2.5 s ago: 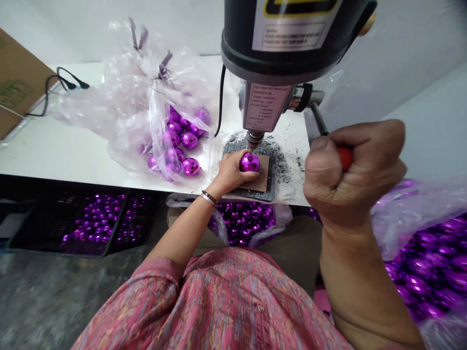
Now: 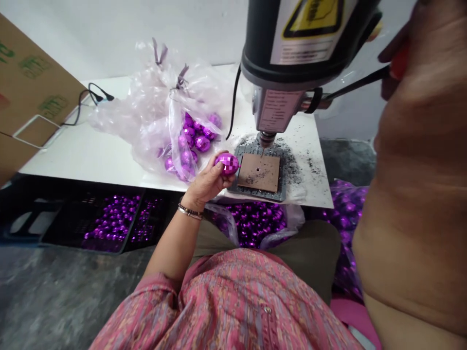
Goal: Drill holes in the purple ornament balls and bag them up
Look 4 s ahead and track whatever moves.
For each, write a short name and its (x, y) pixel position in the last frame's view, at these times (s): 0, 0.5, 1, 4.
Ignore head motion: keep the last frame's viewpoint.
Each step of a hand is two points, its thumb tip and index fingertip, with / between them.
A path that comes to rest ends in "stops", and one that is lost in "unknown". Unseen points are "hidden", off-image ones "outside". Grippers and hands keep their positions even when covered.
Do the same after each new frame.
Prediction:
purple ornament ball: (226, 164) (253, 162) (261, 162) hidden
purple ornament ball: (202, 144) (202, 144) (202, 144) (222, 155)
left hand: (225, 159)/(228, 152) (257, 165)/(254, 155) (265, 172)/(261, 154) (225, 164)/(223, 144)

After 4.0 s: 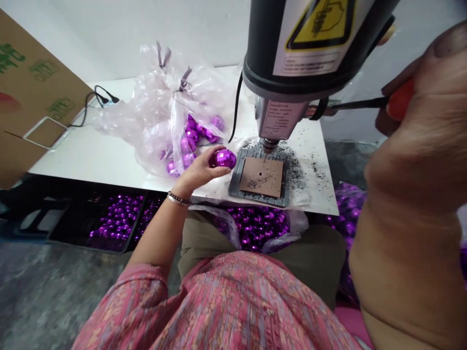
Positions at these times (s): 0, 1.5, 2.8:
drill press lever with red knob: (372, 103) (381, 108) (353, 143)
purple ornament ball: (225, 159) (257, 167) (263, 167)
left hand: (227, 168)/(225, 148) (262, 175)/(258, 157) (268, 177)/(263, 160)

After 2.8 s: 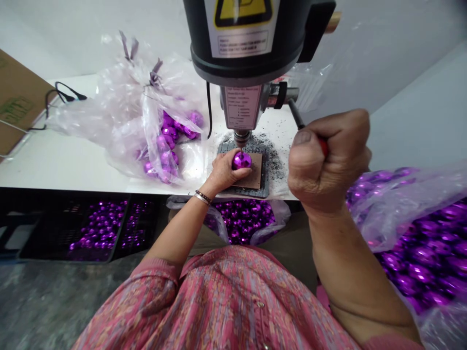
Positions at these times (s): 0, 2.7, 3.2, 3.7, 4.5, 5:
drill press lever with red knob: (305, 128) hidden hidden hidden (313, 94) (316, 84)
purple ornament ball: hidden (190, 177) (191, 179) (199, 176) (228, 163) (234, 160)
left hand: (249, 170)/(243, 154) (124, 161)/(108, 157) (196, 186)/(188, 170) (183, 176)/(197, 163) (235, 163)/(229, 157) (244, 165)/(235, 155)

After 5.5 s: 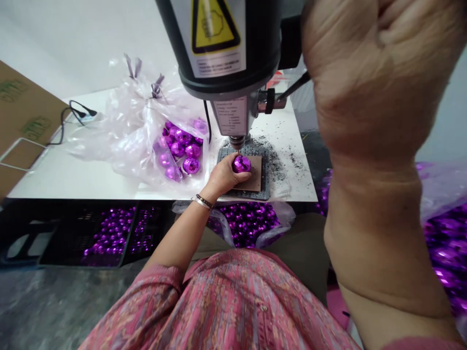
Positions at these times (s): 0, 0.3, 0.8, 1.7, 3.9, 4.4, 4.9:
drill press lever with red knob: (298, 84) (299, 108) (290, 133) (282, 133) hidden hidden (295, 92)
purple ornament ball: (191, 166) (191, 166) (191, 166) (191, 166) (230, 164) (234, 164) (241, 165)
left hand: (249, 175)/(242, 157) (250, 174)/(244, 159) (250, 173)/(243, 163) (251, 173)/(244, 160) (237, 168)/(233, 160) (240, 167)/(237, 161) (246, 175)/(241, 160)
right hand: outside/(366, 37) (300, 98)/(307, 107) (291, 136)/(289, 142) (294, 150)/(290, 154) unknown

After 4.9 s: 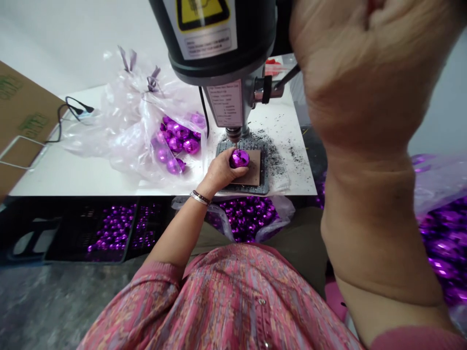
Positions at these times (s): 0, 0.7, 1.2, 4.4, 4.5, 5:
drill press lever with red knob: (291, 75) (285, 119) (278, 127) hidden (291, 86) (284, 116)
purple ornament ball: (175, 166) (175, 166) (175, 166) (240, 159) stops
right hand: outside/(357, 6) (285, 129)/(286, 132) (279, 149)/(279, 151) unknown

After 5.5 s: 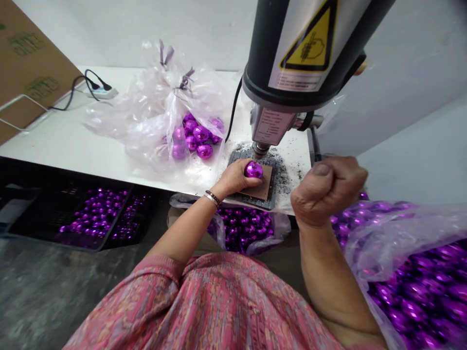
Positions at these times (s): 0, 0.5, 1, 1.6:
drill press lever with red knob: (317, 148) (347, 118) (342, 120) (341, 123)
purple ornament ball: (253, 171) (246, 181) hidden hidden
left hand: (258, 182)/(256, 167) (251, 193)/(249, 171) (208, 157)/(209, 151) (210, 159)/(206, 147)

